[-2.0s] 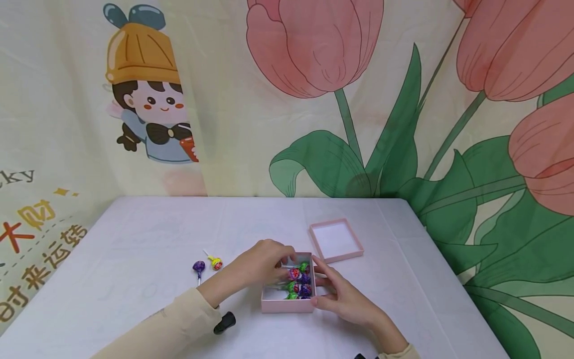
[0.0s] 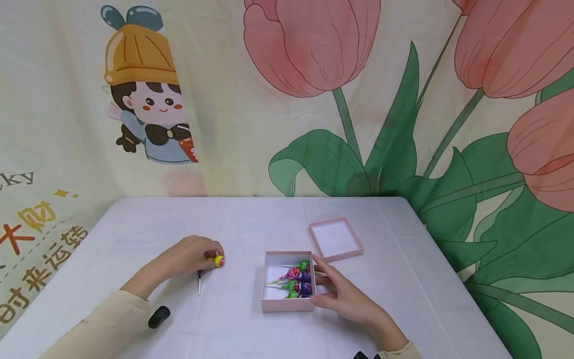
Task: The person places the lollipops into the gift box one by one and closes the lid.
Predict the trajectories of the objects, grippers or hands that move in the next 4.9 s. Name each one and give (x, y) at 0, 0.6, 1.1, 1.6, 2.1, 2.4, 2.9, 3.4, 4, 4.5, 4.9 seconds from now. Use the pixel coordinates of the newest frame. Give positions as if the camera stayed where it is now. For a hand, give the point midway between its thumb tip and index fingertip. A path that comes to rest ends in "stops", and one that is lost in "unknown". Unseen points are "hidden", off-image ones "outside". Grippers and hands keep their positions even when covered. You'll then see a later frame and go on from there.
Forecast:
yellow lollipop: (218, 260) (225, 258) (251, 250) (288, 258) (299, 274) (296, 279) (293, 284) stops
left hand: (206, 261) (215, 259) (240, 252) (275, 261) (285, 274) (282, 279) (279, 283) (279, 283) (257, 255) (225, 249) (206, 250)

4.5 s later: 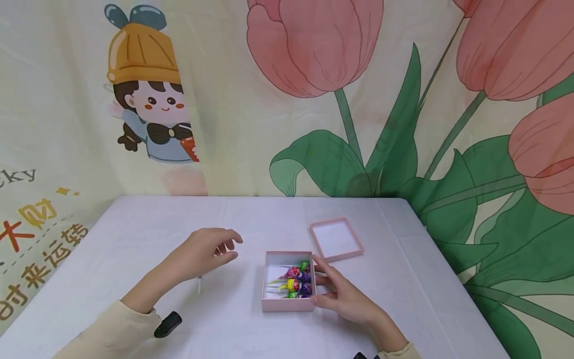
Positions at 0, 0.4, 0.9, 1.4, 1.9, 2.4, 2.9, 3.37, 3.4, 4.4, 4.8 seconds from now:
purple lollipop: (199, 278) (199, 278) (199, 278) (200, 266) (209, 265) (223, 263) (238, 257) (269, 255) (271, 255) (293, 282) (292, 290)
left hand: (226, 249) (206, 250) (189, 254) (192, 263) (202, 263) (214, 262) (230, 257) (258, 256) (260, 256) (279, 282) (279, 288)

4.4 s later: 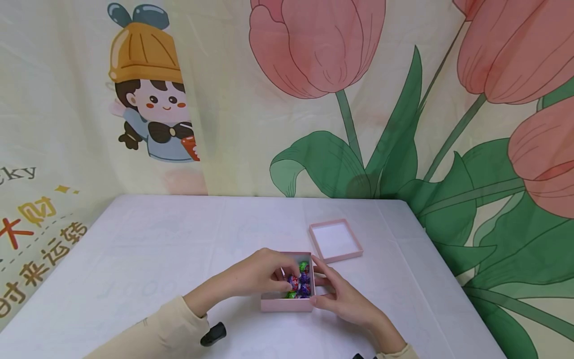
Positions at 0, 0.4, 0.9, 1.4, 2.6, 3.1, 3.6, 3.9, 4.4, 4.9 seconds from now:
purple lollipop: (293, 282) (292, 290) (292, 292) stops
pink gift box lid: (335, 240) (335, 240) (335, 240) (335, 240) (334, 241) (335, 242) (332, 242) (331, 232) (310, 221) (296, 221)
left hand: (279, 282) (279, 288) (278, 290) (277, 290) (300, 239) (305, 242) (304, 240) (301, 232) (279, 217) (259, 216)
right hand: (295, 273) (294, 273) (294, 273) (294, 273) (335, 234) (334, 238) (330, 237) (329, 230) (316, 221) (303, 222)

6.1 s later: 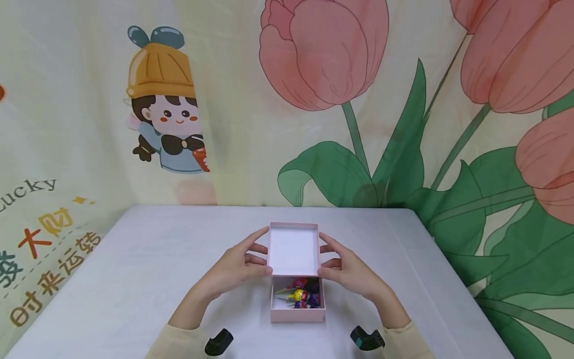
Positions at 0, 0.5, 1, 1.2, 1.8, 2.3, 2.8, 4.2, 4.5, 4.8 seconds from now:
pink gift box lid: (293, 249) (293, 245) (292, 248) (291, 246) (291, 246) (291, 248) (289, 247) (291, 239) stops
left hand: (257, 247) (255, 244) (255, 239) (254, 236) (253, 234) (253, 234) (252, 234) (255, 240) stops
right hand: (301, 249) (301, 243) (302, 239) (301, 238) (301, 232) (300, 233) (299, 235) (298, 239) stops

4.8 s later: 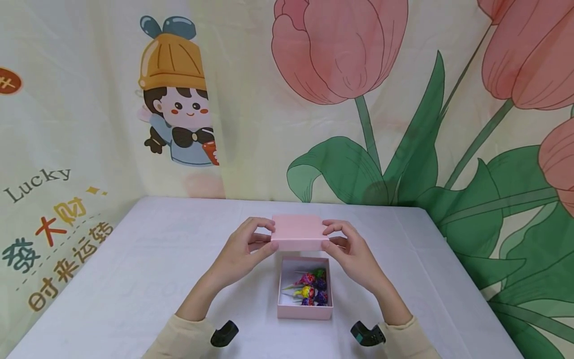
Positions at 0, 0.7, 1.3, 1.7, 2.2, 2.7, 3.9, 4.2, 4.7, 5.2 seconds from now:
pink gift box lid: (299, 232) (299, 231) (299, 229) (300, 231) (300, 235) (302, 240) (308, 267) (306, 270) (307, 274) (306, 279)
left hand: (263, 236) (262, 231) (262, 231) (262, 231) (263, 235) (264, 240) (271, 264) (268, 267) (267, 270) (267, 276)
right hand: (307, 237) (307, 235) (308, 232) (309, 234) (307, 237) (309, 241) (318, 268) (315, 270) (316, 274) (315, 277)

